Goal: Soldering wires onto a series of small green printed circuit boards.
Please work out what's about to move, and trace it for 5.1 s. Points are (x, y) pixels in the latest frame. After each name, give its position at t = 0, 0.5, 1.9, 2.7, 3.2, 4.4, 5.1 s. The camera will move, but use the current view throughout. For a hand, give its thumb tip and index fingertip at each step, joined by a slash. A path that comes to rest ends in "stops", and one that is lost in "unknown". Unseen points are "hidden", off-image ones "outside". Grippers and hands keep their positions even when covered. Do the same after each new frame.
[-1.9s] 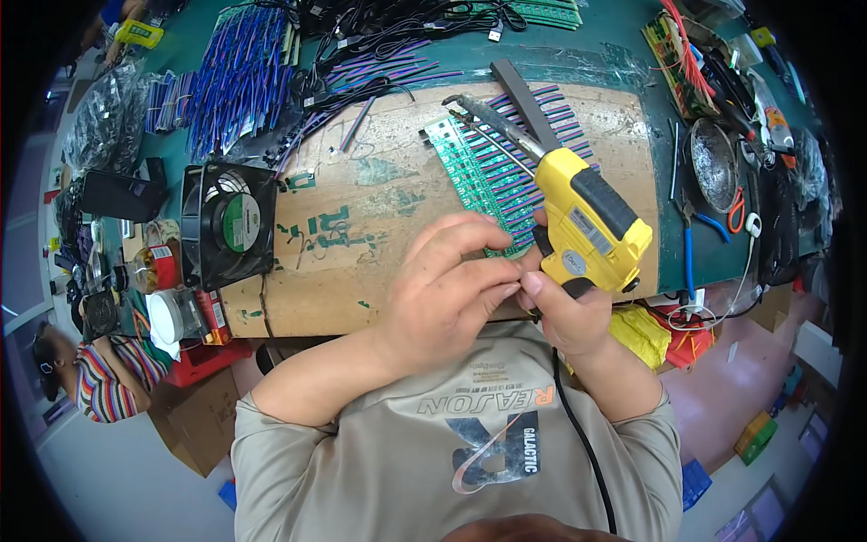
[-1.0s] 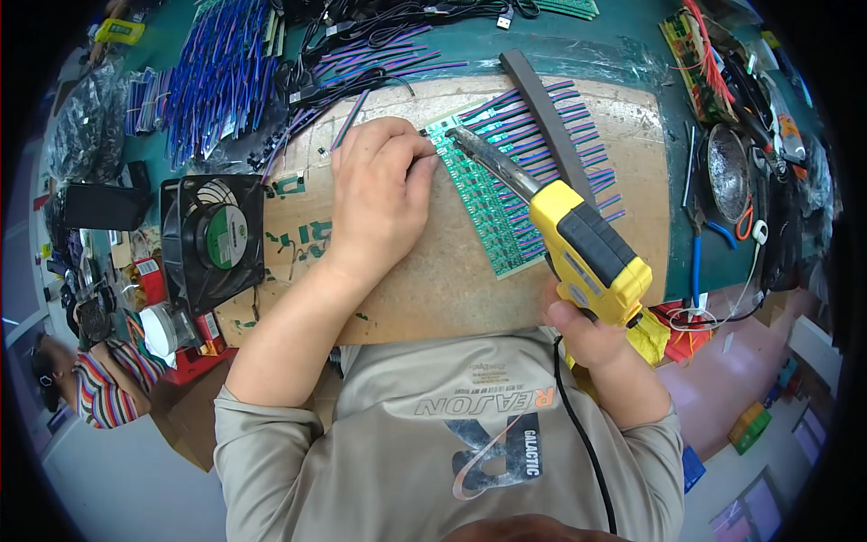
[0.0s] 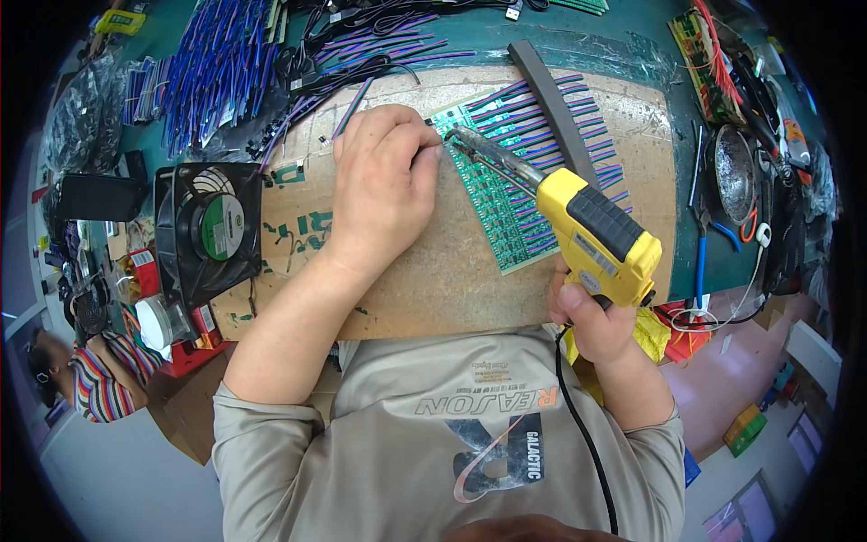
yellow soldering gun: (569, 206) (576, 207) (572, 202) (576, 206) (576, 207) (645, 235) (580, 215)
right hand: (560, 291)/(563, 253) (561, 295)/(563, 247) (563, 286)/(560, 244) (567, 291)/(564, 249) (562, 293)/(566, 241) (612, 320)/(606, 240) (538, 308)/(542, 294)

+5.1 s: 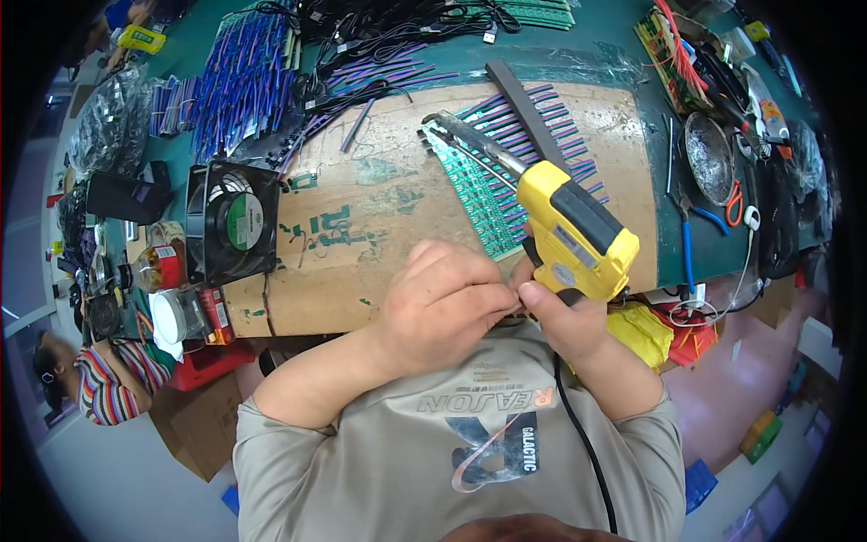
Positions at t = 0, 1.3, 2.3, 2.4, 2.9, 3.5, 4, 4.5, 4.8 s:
yellow soldering gun: (553, 201) (558, 218) (559, 218) (558, 218) (552, 214) (549, 213) (554, 214) (552, 212) (562, 219)
left hand: (502, 308)/(509, 296) (432, 167)/(431, 157) stops
right hand: (523, 287)/(525, 273) (541, 304)/(547, 246) (543, 299)/(547, 244) (545, 298)/(549, 244) (547, 291)/(548, 247) (546, 286)/(548, 256) (551, 288)/(554, 243) (550, 285)/(551, 260) (553, 295)/(558, 246)

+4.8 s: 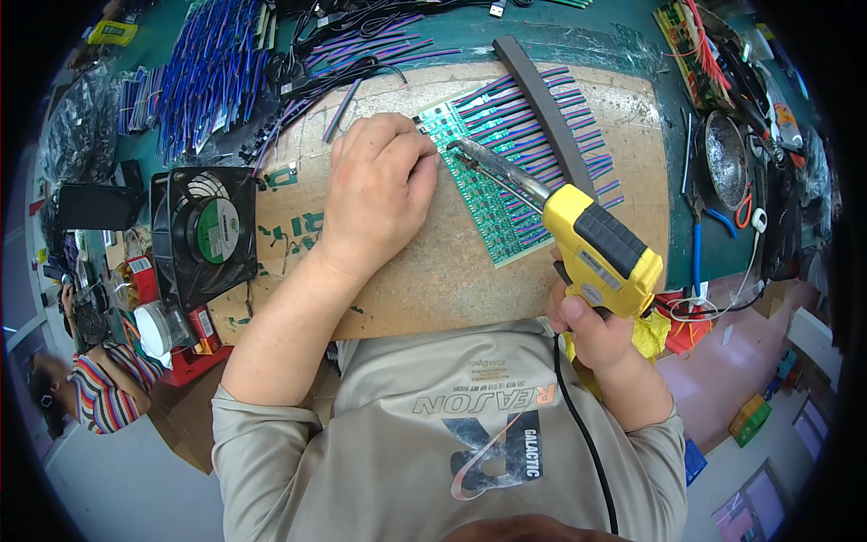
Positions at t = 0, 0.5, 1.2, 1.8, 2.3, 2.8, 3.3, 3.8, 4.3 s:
yellow soldering gun: (573, 218) (573, 215) (566, 212) (774, 292) (673, 241) (595, 241) (563, 221) (568, 207) (577, 197)
right hand: (561, 303)/(567, 246) (562, 297)/(562, 259) (560, 292)/(561, 248) (727, 297)/(742, 262) (642, 311)/(642, 243) (563, 315)/(569, 249) (520, 313)/(527, 288) (530, 298)/(535, 282) (536, 293)/(543, 282)

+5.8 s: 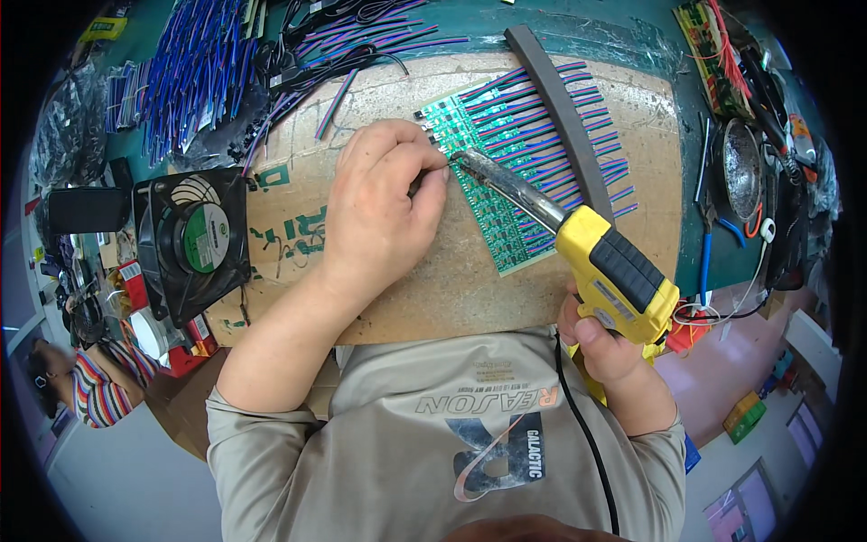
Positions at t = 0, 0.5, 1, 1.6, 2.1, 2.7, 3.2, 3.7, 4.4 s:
right hand: (571, 330)/(573, 276) (576, 325)/(572, 277) (579, 319)/(575, 276) (574, 326)/(573, 270) (582, 320)/(579, 271) (590, 314)/(582, 262) (584, 312)/(575, 271) (582, 325)/(578, 267) (580, 318)/(577, 288)

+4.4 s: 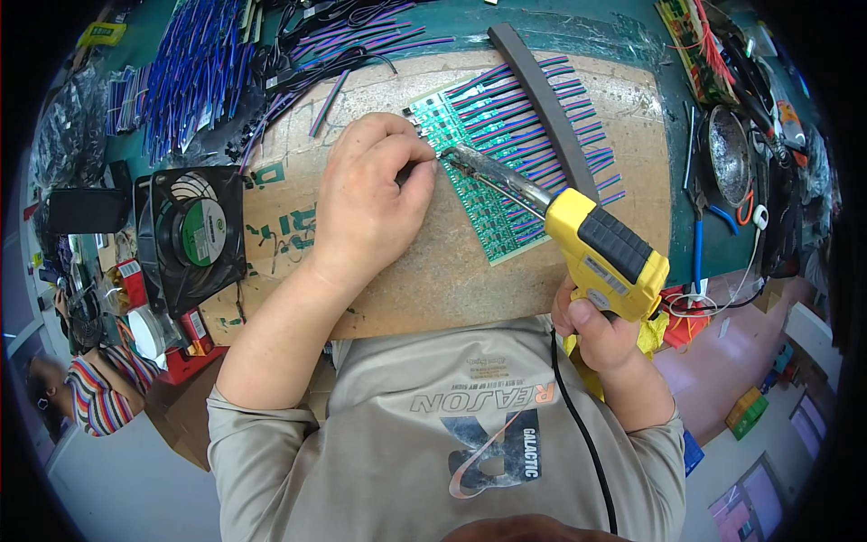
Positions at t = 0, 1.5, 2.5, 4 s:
yellow soldering gun: (577, 224) (637, 227) (631, 215) (656, 221)
short multicolored ribbon wire: (328, 103) hidden (348, 98) (344, 159)
left hand: (426, 164)/(423, 157) (348, 79)/(341, 74) (355, 120)/(295, 89) (536, 448)/(572, 453)
right hand: (572, 305)/(567, 277) (603, 312)/(603, 230) (603, 296)/(593, 221) (612, 303)/(601, 216)

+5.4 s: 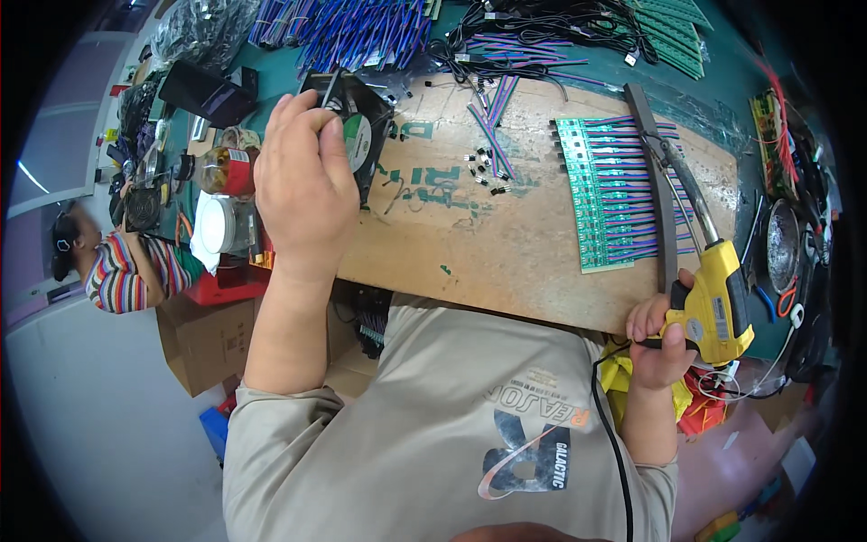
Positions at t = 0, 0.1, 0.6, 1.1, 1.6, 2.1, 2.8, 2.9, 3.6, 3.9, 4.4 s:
yellow soldering gun: (714, 271) (714, 271) (714, 272) (664, 255) (652, 229) (664, 229) (654, 302) (658, 300) (655, 286) stops
small black three-legged component: hidden hidden hidden (612, 310) (601, 286) hidden hidden hidden hidden (564, 181) hidden
left hand: (330, 122)/(325, 116) (333, 120)/(329, 112) (354, 116)/(351, 108) (586, 312)/(611, 303) (583, 292)/(602, 275) (581, 266)/(598, 251) (550, 187)/(556, 177) (550, 187)/(556, 177) unknown
right hand: (677, 328)/(679, 265) (676, 328)/(678, 265) (672, 329)/(675, 267) (605, 314)/(610, 304) (599, 299)/(609, 274) (604, 303)/(618, 268) (612, 363)/(616, 334) (613, 359)/(617, 331) (622, 346)/(630, 309) (623, 344)/(629, 309) (630, 344)/(634, 305)

